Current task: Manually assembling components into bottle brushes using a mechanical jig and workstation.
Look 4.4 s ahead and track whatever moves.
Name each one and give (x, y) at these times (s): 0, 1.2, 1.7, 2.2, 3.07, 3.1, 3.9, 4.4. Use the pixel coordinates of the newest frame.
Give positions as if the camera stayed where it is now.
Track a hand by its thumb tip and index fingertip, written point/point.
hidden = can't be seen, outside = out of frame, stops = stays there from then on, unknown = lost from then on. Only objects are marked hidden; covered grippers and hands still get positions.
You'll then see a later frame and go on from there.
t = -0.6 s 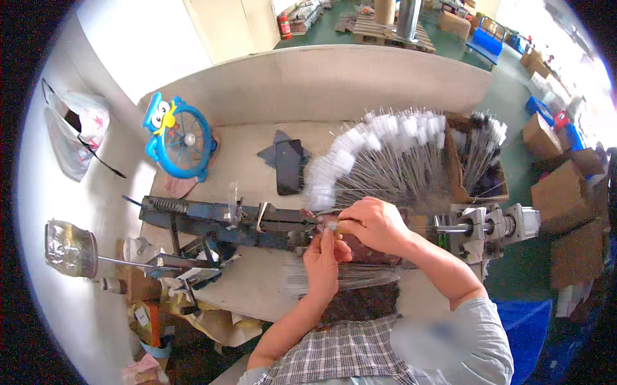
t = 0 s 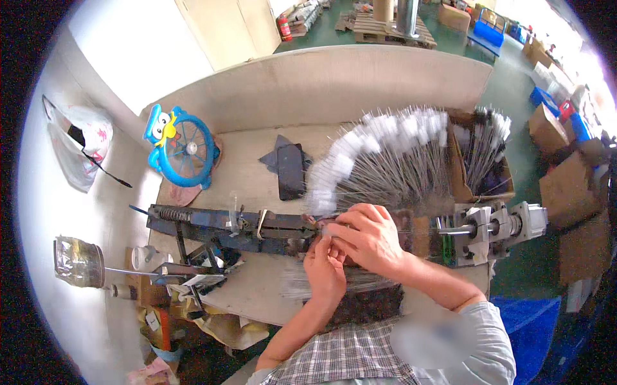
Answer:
white-bristled wire bottle brush: (330, 231) (329, 232) (330, 229) (341, 235) (355, 234) stops
white-wrapped clamp lever: hidden hidden hidden hidden (327, 260) (327, 260) (280, 261) (284, 260)
left hand: (323, 238)/(329, 231) (320, 238)/(328, 235) (328, 237)/(330, 232) (296, 242)/(327, 229) (178, 303)/(190, 301) (178, 302)/(190, 300) (267, 251)/(296, 259) (414, 234)/(416, 220)
right hand: (340, 242)/(335, 228) (338, 245)/(332, 229) (342, 243)/(337, 228) (365, 246)/(363, 238) (392, 278)/(393, 273) (393, 278)/(395, 274) (396, 279)/(390, 272) (415, 267)/(410, 258)

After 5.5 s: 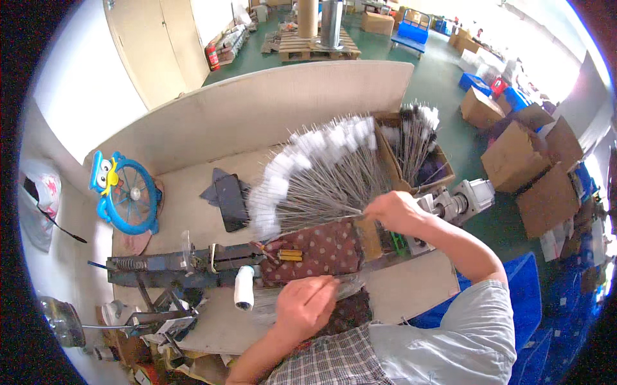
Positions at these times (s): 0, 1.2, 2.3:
white-wrapped clamp lever: (245, 287) (282, 280) (279, 280)
small yellow bristle clip: (290, 255) hidden (294, 273)
thin metal stem wire: (347, 279) (337, 238) (325, 240)
left hand: (332, 291)/(335, 284) (280, 273)/(281, 279) (198, 312)/(202, 312)
right hand: (374, 215)/(369, 214) (281, 255)/(277, 250) (310, 272)/(297, 266)

